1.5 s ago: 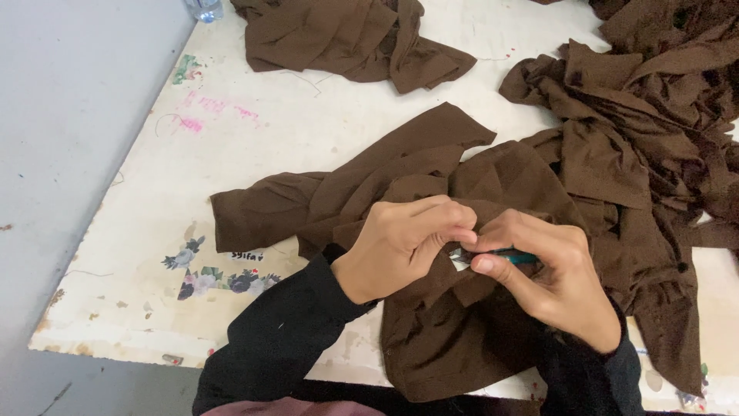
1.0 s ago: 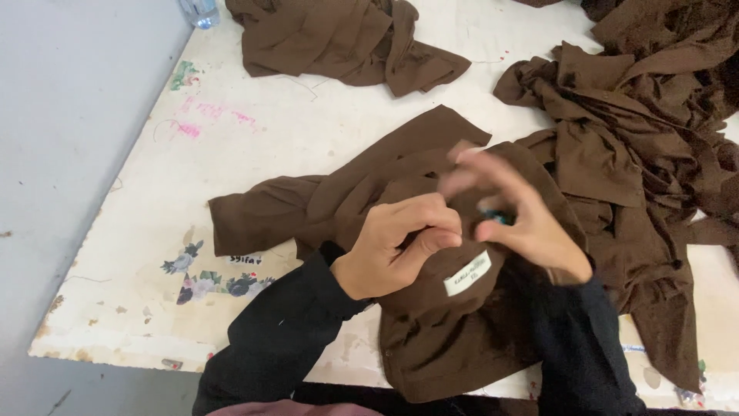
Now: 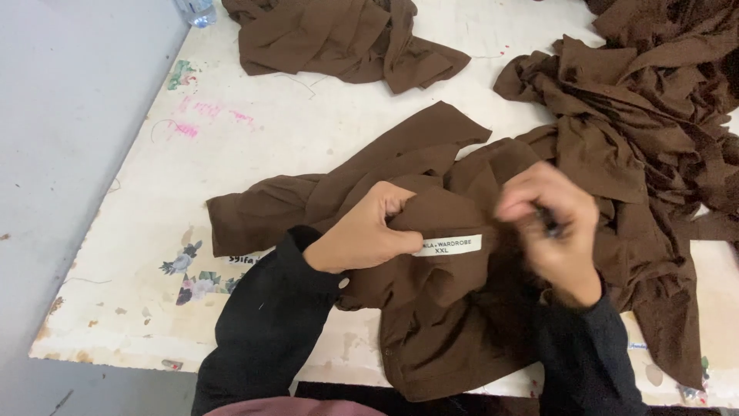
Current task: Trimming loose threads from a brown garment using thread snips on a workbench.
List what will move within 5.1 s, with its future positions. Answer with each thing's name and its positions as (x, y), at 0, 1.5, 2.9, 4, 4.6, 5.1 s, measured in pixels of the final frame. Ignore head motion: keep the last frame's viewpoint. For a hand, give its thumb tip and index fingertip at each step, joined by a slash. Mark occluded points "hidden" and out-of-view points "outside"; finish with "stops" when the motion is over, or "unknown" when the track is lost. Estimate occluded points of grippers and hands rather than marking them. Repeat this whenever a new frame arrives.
brown shirt with white label: (439, 260) (443, 255) (446, 256) (477, 256) (482, 257) (472, 255)
black and teal thread snips: (548, 220) (496, 225) (572, 219) (633, 207) (544, 217) (549, 209)
left hand: (418, 237)/(390, 226) (440, 193)/(450, 202) (467, 221)/(472, 220) (468, 238)/(433, 252) (465, 237)/(439, 253) (468, 220)/(441, 245)
right hand: (519, 203)/(499, 217) (454, 229)/(450, 223) (540, 220)/(520, 144) (585, 171)/(562, 200) (519, 220)/(519, 206) (492, 203)/(497, 208)

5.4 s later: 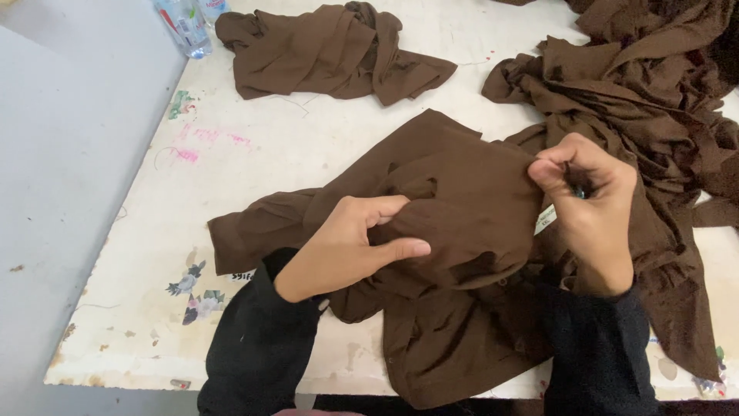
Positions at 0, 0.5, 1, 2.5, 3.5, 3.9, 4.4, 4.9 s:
brown shirt with white label: (450, 248) (447, 255) (457, 255) (458, 256) (464, 269) (464, 275) (447, 257) (445, 289)
black and teal thread snips: (577, 188) (490, 250) (535, 224) (514, 224) (508, 241) (503, 247) (514, 243) (457, 255)
left hand: (433, 240)/(409, 250) (430, 231)/(437, 236) (446, 231)/(464, 219) (449, 214)/(459, 224) (461, 259)/(453, 258) (463, 264)/(454, 260) (428, 218)/(424, 213) (413, 228)/(444, 173)
right hand: (532, 159)/(538, 178) (449, 220)/(449, 223) (474, 219)/(474, 189) (478, 229)/(492, 194) (487, 258)/(481, 227) (480, 252)/(473, 238) (453, 279)/(462, 218) (414, 249)/(437, 199)

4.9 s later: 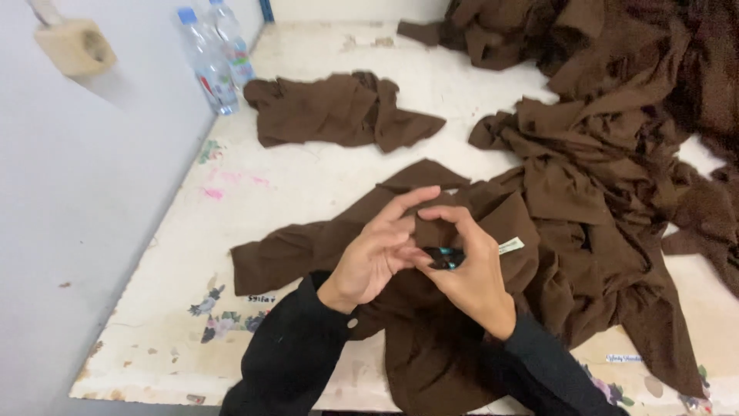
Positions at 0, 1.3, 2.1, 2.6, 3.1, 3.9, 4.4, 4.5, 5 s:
brown shirt with white label: (433, 283) (433, 285) (411, 257) (447, 234) (470, 273) (405, 279) (428, 285) (431, 287) (454, 291)
black and teal thread snips: (442, 257) (481, 182) (480, 216) (622, 199) (539, 224) (438, 255) (533, 287) (548, 303) (566, 335)
left hand: (407, 233)/(430, 194) (344, 111)/(350, 121) (137, 97)/(138, 71) (102, 105)/(87, 84) (256, 204)/(267, 211) (297, 274)/(301, 282) (268, 266)/(241, 294) (262, 272)/(244, 294) (283, 322)/(259, 337)
right hand: (408, 254)/(425, 213) (473, 182)/(476, 169) (490, 229)/(483, 207) (604, 202)/(620, 160) (677, 226)/(679, 234) (426, 250)/(406, 241) (501, 311)/(491, 299) (511, 330)/(511, 328) (539, 342)/(545, 344)

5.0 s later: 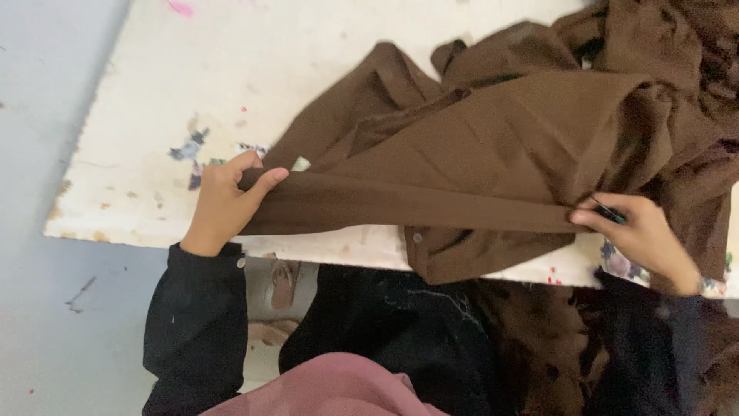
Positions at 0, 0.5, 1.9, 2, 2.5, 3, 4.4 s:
brown shirt with white label: (497, 150) (471, 163) (496, 153) (505, 162) (502, 179) (489, 171) (487, 149)
black and teal thread snips: (608, 213) (596, 229) (580, 276) (578, 276) (666, 258) hidden (640, 175)
left hand: (281, 171)/(252, 186) (270, 177)/(252, 172) (486, 254)/(501, 217) (473, 246)/(489, 244) (373, 279)/(384, 296) (310, 264)/(326, 281) (492, 176)/(494, 113)
right hand: (574, 217)/(578, 221) (573, 217)/(575, 225) (537, 270)/(547, 260) (550, 258)/(547, 250) (640, 243)/(671, 238) (713, 205)/(719, 187) (592, 170)/(589, 180)

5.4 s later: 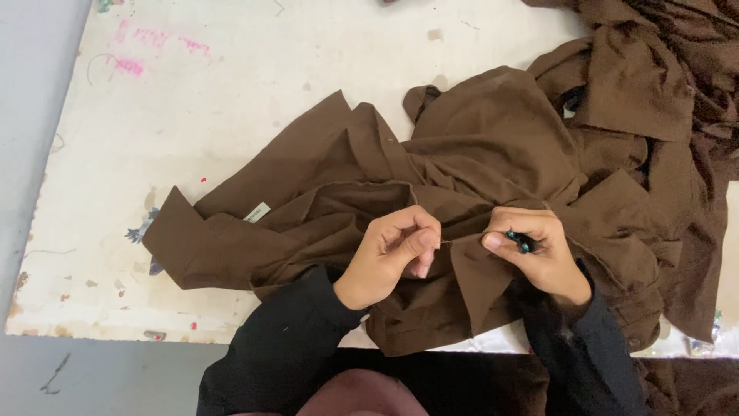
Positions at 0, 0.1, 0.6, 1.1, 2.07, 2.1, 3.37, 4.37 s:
brown shirt with white label: (439, 202) (439, 201) (439, 200) (444, 199) (445, 217) (445, 217) (461, 178) (404, 200)
black and teal thread snips: (520, 240) (519, 240) (491, 269) (475, 252) (502, 259) (499, 257) hidden (383, 267)
left hand: (434, 232)/(442, 247) (435, 234)/(441, 251) (442, 245)/(445, 264) (458, 257)/(459, 271) (343, 298)/(326, 241) (329, 305)/(307, 239) (348, 407)/(337, 400) (280, 230)/(280, 209)
right hand: (480, 237)/(493, 254) (477, 236)/(488, 251) (507, 278)/(474, 266) (471, 250)/(470, 253) (474, 247)/(501, 200) (472, 246)/(490, 202) (643, 223)/(643, 215) (374, 253)/(343, 231)

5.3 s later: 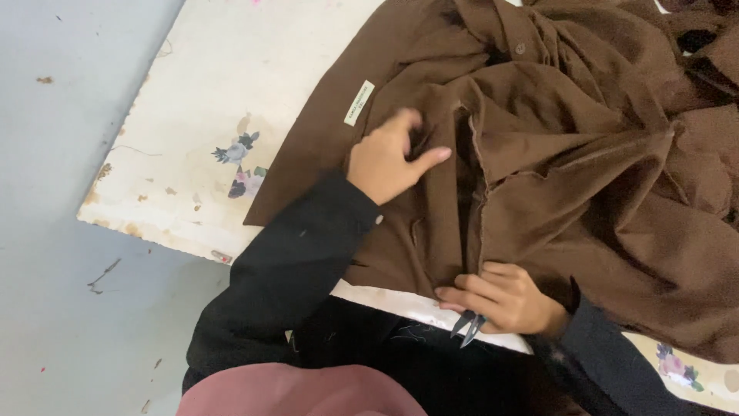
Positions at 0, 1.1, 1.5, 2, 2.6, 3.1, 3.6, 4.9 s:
brown shirt with white label: (531, 168) (526, 164) (512, 162) (509, 166) (506, 169) (504, 166) (508, 171) (528, 178)
black and teal thread snips: (471, 321) (473, 320) (464, 324) (455, 333) (455, 332) (453, 332) (445, 337) (473, 299)
left hand: (441, 144)/(413, 122) (385, 220)/(387, 238) (275, 261)/(300, 275) (343, 249)/(328, 212) (250, 259)/(270, 272) (337, 263)/(344, 280) (367, 261)/(364, 235) (400, 243)/(397, 262)
right hand: (451, 309)/(441, 294) (457, 300)/(440, 296) (451, 304)/(434, 298) (453, 314)/(428, 304) (452, 312)/(430, 304) (450, 309)/(428, 304) (435, 308)/(420, 308) (449, 300)/(417, 287)

